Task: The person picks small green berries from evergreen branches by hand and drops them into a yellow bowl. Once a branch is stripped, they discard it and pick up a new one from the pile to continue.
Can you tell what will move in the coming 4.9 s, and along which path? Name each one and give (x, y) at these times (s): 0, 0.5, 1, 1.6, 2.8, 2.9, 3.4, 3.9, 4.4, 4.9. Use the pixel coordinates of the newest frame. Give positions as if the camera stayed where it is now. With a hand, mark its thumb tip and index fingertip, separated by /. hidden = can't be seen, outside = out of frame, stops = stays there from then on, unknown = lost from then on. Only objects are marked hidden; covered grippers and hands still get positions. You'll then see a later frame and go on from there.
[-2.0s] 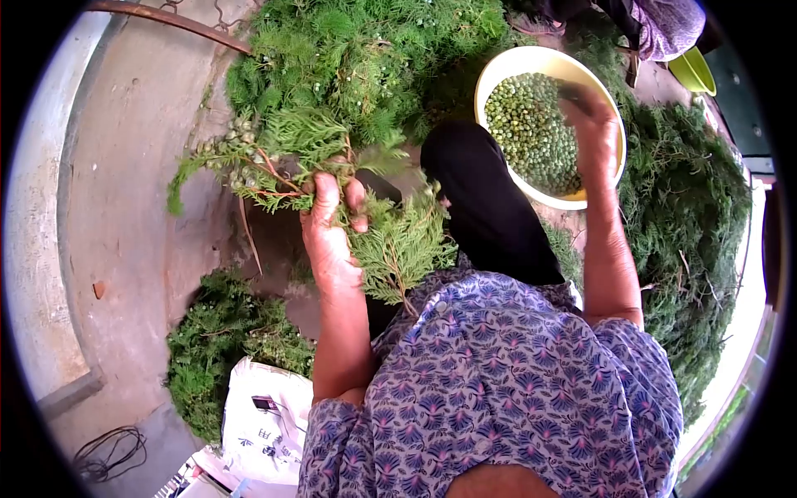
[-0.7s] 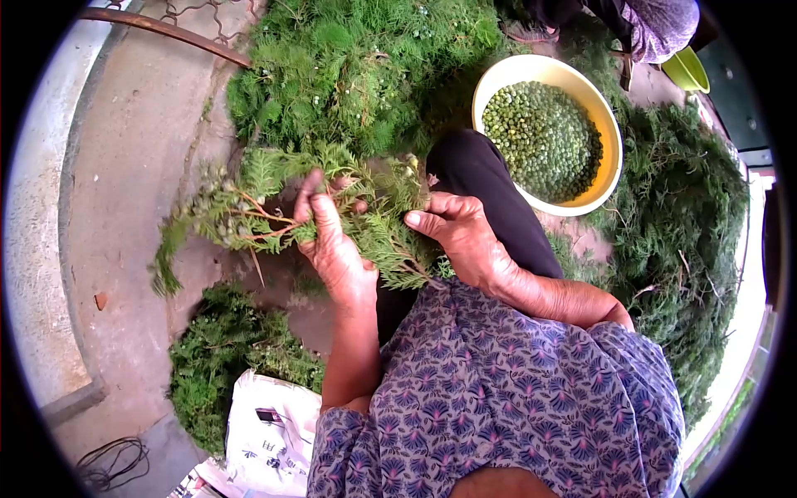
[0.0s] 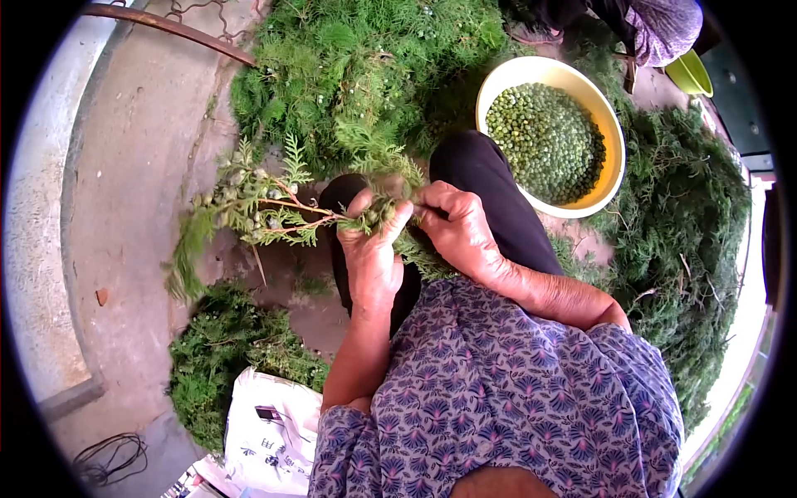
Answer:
evergreen branch with green berries: (321, 214) (333, 214) (354, 208) (369, 205) (375, 204) (378, 205) (345, 206) (350, 205) (326, 202) (345, 193)
left hand: (402, 205)/(388, 186) (398, 204)/(391, 193) (405, 214)/(386, 205) (415, 208)/(406, 205) (415, 209)/(404, 204) (424, 213)/(407, 208) (347, 203)/(363, 192) (328, 195)/(349, 189) (341, 189)/(340, 152) (310, 195)/(359, 164)
right hand: (414, 212)/(415, 208) (415, 225)/(416, 218) (423, 203)/(413, 193) (447, 174)/(439, 166) (435, 198)/(431, 190) (417, 206)/(418, 191) (562, 118)/(558, 110) (480, 208)/(476, 217) (410, 248)/(395, 215) (444, 237)/(404, 198)

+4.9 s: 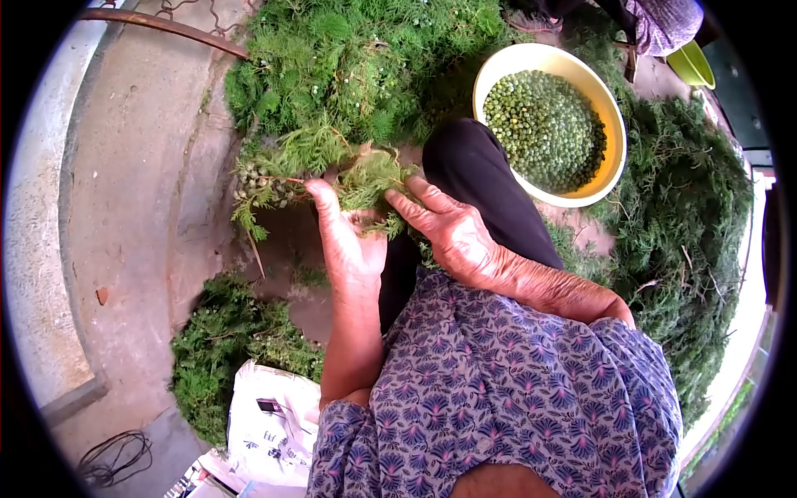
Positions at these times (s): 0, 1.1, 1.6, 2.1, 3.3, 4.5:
evergreen branch with green berries: (334, 184) (360, 164) (374, 170) (376, 170) (398, 172) (386, 173)
left hand: (297, 188)/(349, 154) (356, 169)/(363, 171) (373, 178)/(376, 185) (374, 180)/(389, 192) (400, 188)/(401, 194) (406, 186)/(394, 177)
right hand: (437, 228)/(394, 188) (408, 142)/(396, 133) (403, 172)/(393, 156) (400, 183)/(402, 181) (411, 171)/(409, 167) (411, 148)/(403, 135)

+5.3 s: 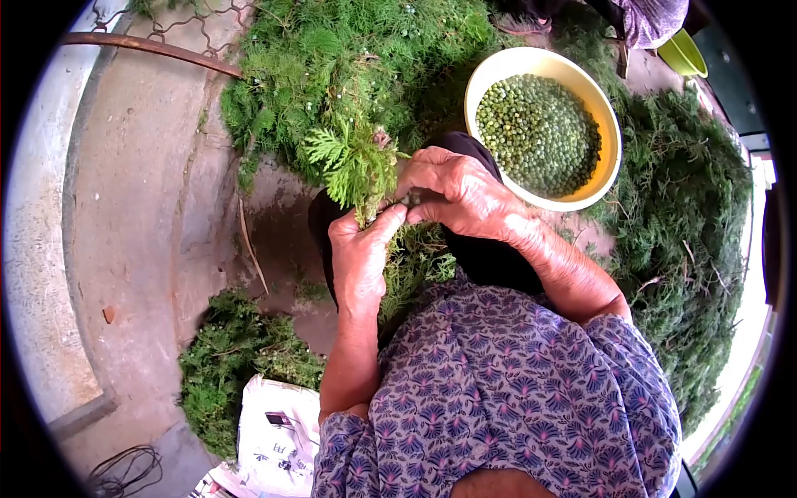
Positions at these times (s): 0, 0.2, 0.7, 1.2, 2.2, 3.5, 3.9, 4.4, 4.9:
evergreen branch with green berries: (376, 197) (372, 201) (379, 202) (374, 191) (377, 197) (386, 199) (395, 201) (403, 202) (411, 199)
left hand: (403, 207)/(393, 197) (401, 210)/(385, 202) (396, 208)/(388, 205) (376, 186)/(388, 188) (395, 199)/(398, 198) (394, 198)/(399, 198) (392, 206)/(396, 193) (390, 203)/(393, 199) (413, 212)/(419, 216)
right hand: (416, 214)/(399, 188) (416, 215)/(403, 197) (430, 159)/(424, 154) (513, 116)/(498, 104) (450, 158)/(447, 147) (456, 143)/(454, 156) (585, 114)/(592, 98) (447, 179)/(439, 168) (415, 207)/(423, 197)

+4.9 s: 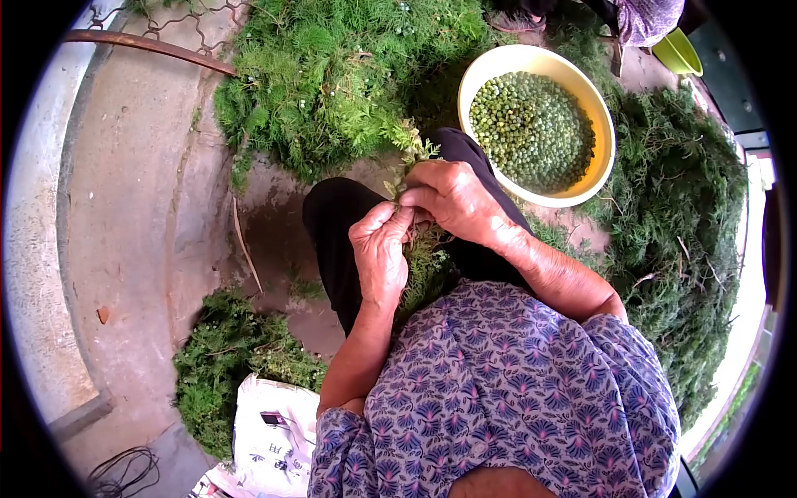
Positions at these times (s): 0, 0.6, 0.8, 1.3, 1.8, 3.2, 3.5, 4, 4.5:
evergreen branch with green berries: (403, 193) (409, 190) (406, 192) (414, 196) (418, 199) (411, 202) (393, 200) (400, 195) (392, 207)
left hand: (405, 206)/(412, 210) (413, 204)/(422, 202) (406, 200)/(415, 199) (416, 205)/(414, 225) (419, 209)/(421, 204) (403, 204)/(407, 198) (384, 195)/(384, 183) (392, 186)/(398, 182) (393, 197)/(397, 197)
right hand: (407, 200)/(416, 190) (414, 192)/(410, 168) (417, 191)/(410, 176) (428, 197)/(415, 186) (452, 176)/(439, 174) (519, 131)/(514, 128) (582, 120)/(580, 109) (468, 141)/(461, 137) (398, 180)/(399, 174)

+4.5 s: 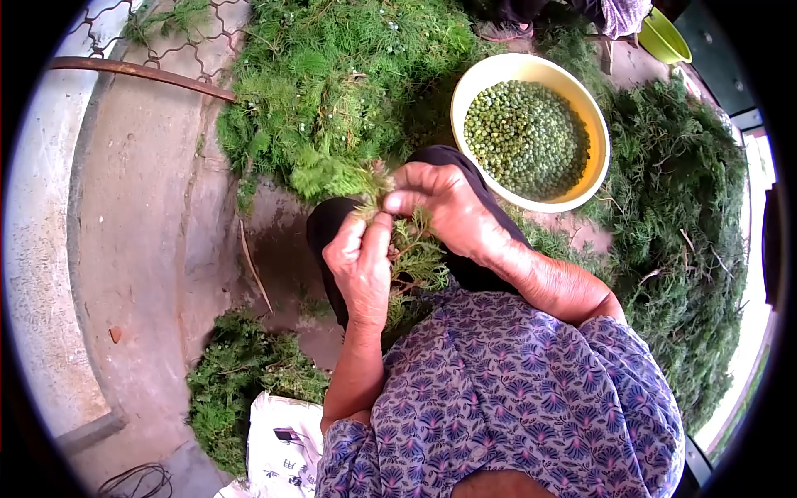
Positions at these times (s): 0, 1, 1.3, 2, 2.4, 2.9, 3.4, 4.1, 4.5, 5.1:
evergreen branch with green berries: (384, 224) (381, 222) (375, 225) (392, 214) (402, 218) (399, 234) (413, 234) (415, 242) (393, 238) (394, 244)
left hand: (383, 215)/(387, 214) (375, 211)/(380, 197) (353, 213)/(355, 205) (387, 215)/(385, 222) (398, 215)/(395, 216) (393, 210)/(397, 212) (401, 219)/(401, 223) (404, 224)/(396, 242) (385, 224)/(382, 212) (399, 225)/(392, 216)
right hand: (387, 199)/(389, 192) (403, 208)/(399, 200) (434, 165)/(420, 162) (394, 213)/(394, 196) (412, 207)/(409, 202) (444, 166)/(441, 161) (442, 152)/(438, 158) (445, 149)/(443, 157) (448, 157)/(441, 154) (404, 224)/(396, 206)

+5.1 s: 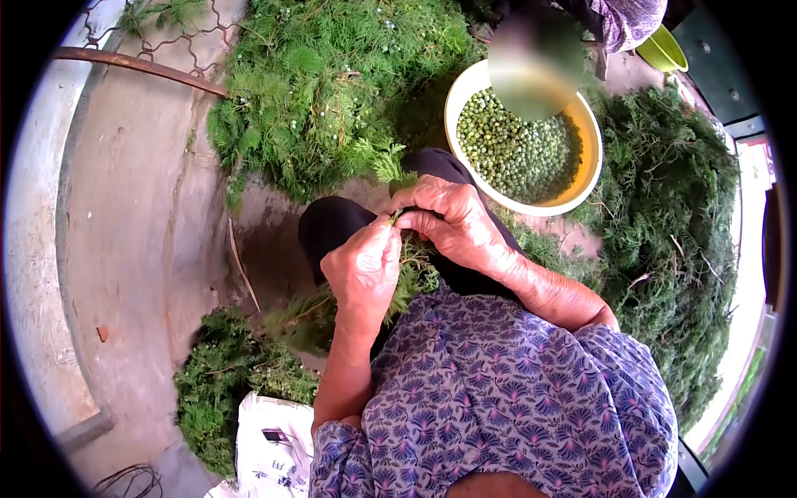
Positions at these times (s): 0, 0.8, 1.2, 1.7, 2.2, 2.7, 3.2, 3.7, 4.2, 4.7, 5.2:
evergreen branch with green berries: (389, 247) (395, 235) (364, 225) (367, 227) (381, 237) (351, 249) (333, 122) (292, 81) (272, 72) (273, 75) (285, 92)
left hand: (394, 227)/(387, 218) (389, 224)/(383, 241) (351, 212)/(352, 212) (362, 220)/(358, 206) (371, 215)/(369, 211) (357, 206)/(357, 210) (337, 93)/(336, 102) (278, 56)/(269, 68) (268, 65)/(272, 65) (269, 65)/(273, 67) (255, 76)/(259, 81)
right hand: (400, 226)/(391, 209) (394, 219)/(396, 212) (518, 122)/(512, 112) (557, 106)/(551, 96) (418, 192)/(405, 175) (389, 216)/(374, 177) (356, 105)/(350, 64) (278, 45)/(273, 39) (278, 46)/(280, 44) (275, 51)/(273, 53) (295, 48)/(291, 45)

